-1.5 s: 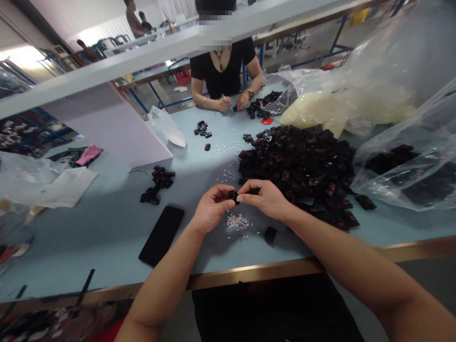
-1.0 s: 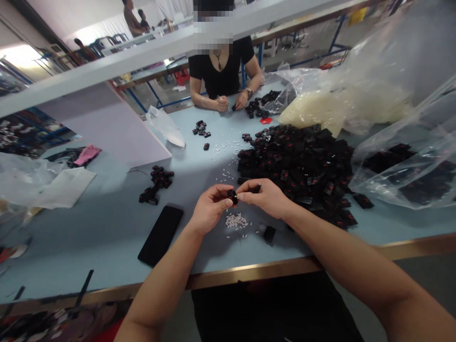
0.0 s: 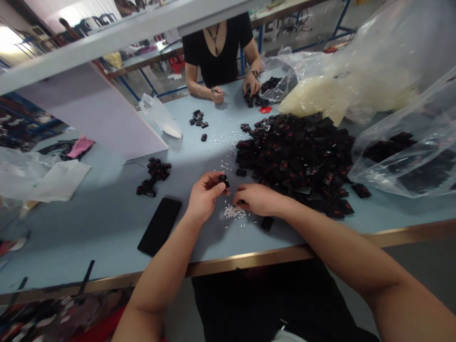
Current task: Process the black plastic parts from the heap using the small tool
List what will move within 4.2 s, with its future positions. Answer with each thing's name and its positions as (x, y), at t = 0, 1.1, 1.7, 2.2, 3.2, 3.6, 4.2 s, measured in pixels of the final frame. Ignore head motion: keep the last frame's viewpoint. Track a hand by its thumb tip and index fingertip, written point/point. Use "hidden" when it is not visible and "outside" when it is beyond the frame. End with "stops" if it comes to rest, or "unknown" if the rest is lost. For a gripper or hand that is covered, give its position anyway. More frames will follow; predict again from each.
small black-handled tool: (242, 201) (250, 181) (251, 181) (250, 180) (259, 174) stops
black plastic part: (224, 181) (225, 182) (231, 187) (231, 187) (232, 189) stops
left hand: (227, 184)/(223, 175) (228, 186)/(223, 177) (234, 192)/(227, 183) (232, 193)/(227, 181) (236, 195)/(228, 184) (238, 196)/(230, 188) (237, 197)/(230, 188)
right hand: (240, 204)/(236, 207) (236, 186)/(236, 189) (234, 184)/(237, 186) (235, 183)/(239, 187) (242, 177)/(243, 179) (241, 179)/(244, 183) (240, 179)/(244, 184)

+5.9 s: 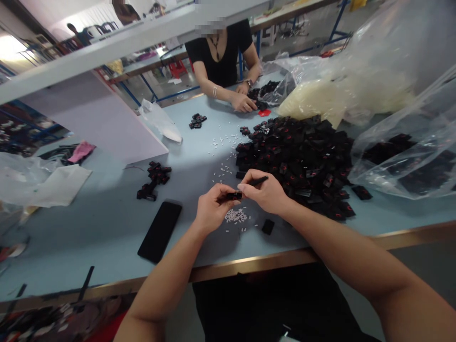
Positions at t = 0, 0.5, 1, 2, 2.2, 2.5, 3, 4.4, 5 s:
small black-handled tool: (255, 182) (248, 184) (261, 169) (254, 175) (253, 176) (253, 176) (240, 194) (238, 196) (239, 198)
small bunch of black plastic parts: (159, 175) (159, 175) (159, 175) (157, 175) (157, 176) (157, 175) (156, 178) (180, 171) (193, 182)
left hand: (239, 202)/(233, 194) (235, 196)/(227, 187) (230, 190)/(223, 180) (172, 182)/(165, 174) (169, 186)/(166, 179) (170, 185)/(164, 178) (189, 184)/(184, 175) (190, 170)/(178, 165) (198, 182)/(195, 174)
right hand: (239, 185)/(243, 190) (233, 189)/(234, 189) (249, 165)/(250, 171) (242, 174)/(241, 175) (241, 176)/(239, 177) (240, 178)/(238, 178) (234, 192)/(230, 191) (235, 193)/(233, 192) (235, 195)/(232, 193)

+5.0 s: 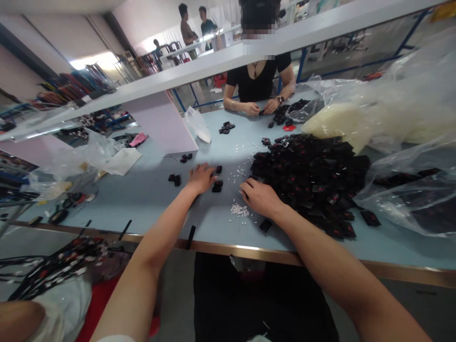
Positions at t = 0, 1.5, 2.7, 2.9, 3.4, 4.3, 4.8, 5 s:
small black-handled tool: (246, 195) hidden (259, 180) (259, 180) (257, 181) (258, 182) (247, 199) (246, 205)
black plastic part: hidden (237, 174) (242, 181) (242, 182) (242, 184) (243, 184) (234, 173) (234, 174)
left hand: (216, 176)/(215, 169) (233, 175)/(236, 170) (238, 177)/(241, 182) (239, 178)/(241, 182) (240, 181)/(243, 184) (241, 180)/(242, 185) (232, 168)/(231, 175) (233, 169)/(231, 175)
right hand: (243, 191)/(242, 190) (253, 198)/(248, 199) (245, 180)/(245, 182) (245, 181)/(245, 183) (243, 183)/(247, 186) (248, 183)/(247, 186) (244, 201)/(240, 201) (242, 212)/(241, 206)

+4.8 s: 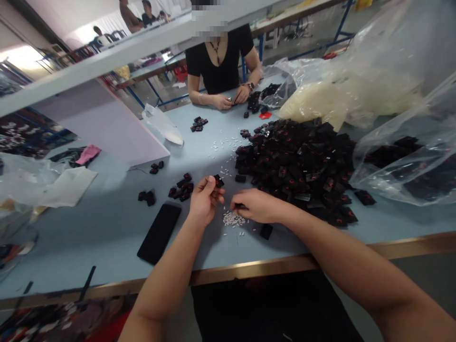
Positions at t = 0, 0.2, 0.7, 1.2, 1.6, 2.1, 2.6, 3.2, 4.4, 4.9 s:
small black-handled tool: (240, 206) (239, 213) (238, 212) (244, 186) (251, 177) (250, 178) (248, 181) (248, 181) (251, 174) (256, 171)
black plastic part: (219, 181) (219, 182) (219, 182) (221, 183) (225, 187) (229, 188) (231, 189) (232, 190) (228, 186) (225, 185)
left hand: (215, 176)/(215, 183) (216, 177)/(216, 183) (216, 177)/(215, 184) (217, 178)/(218, 184) (221, 181)/(223, 185) (224, 185)/(225, 186) (228, 187)/(227, 187) (227, 187)/(229, 189) (223, 184)/(225, 185) (221, 182)/(224, 184)
right hand: (237, 210)/(232, 211) (237, 223)/(234, 215) (235, 215)/(237, 215) (236, 192)/(238, 195) (236, 185)/(237, 183) (235, 184)/(238, 186) (232, 187)/(237, 190) (233, 185)/(240, 189) (242, 170)/(237, 185) (251, 167)/(246, 175)

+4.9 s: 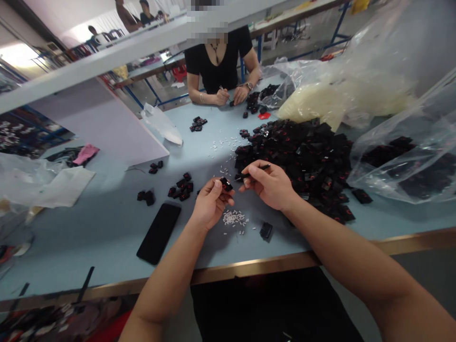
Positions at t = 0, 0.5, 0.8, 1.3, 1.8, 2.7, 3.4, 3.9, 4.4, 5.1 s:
small black-handled tool: (256, 170) (255, 174) (254, 174) (253, 174) (253, 174) (254, 174) (256, 174) (244, 186) (263, 167) (237, 207)
right hand: (251, 166)/(246, 174) (244, 175)/(244, 177) (243, 174)/(245, 176) (242, 174)/(243, 177) (244, 173)/(244, 178) (244, 174)/(244, 178) (249, 170)/(245, 179) (230, 191)/(237, 194) (246, 166)/(247, 166) (234, 218)/(232, 210)

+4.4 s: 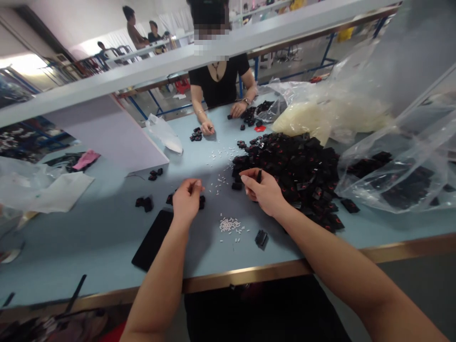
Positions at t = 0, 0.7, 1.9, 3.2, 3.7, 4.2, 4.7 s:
small black-handled tool: (259, 177) (234, 215) (243, 187) (249, 190) (250, 189) (248, 190) (241, 206)
black plastic part: (202, 200) (199, 201) (210, 194) (227, 198) (226, 197) (228, 199) (214, 191)
right hand: (242, 175)/(244, 175) (231, 226)/(229, 218) (233, 196)/(233, 195) (230, 197)/(234, 198) (231, 196)/(232, 198) (232, 196)/(233, 200) (235, 209)/(232, 212)

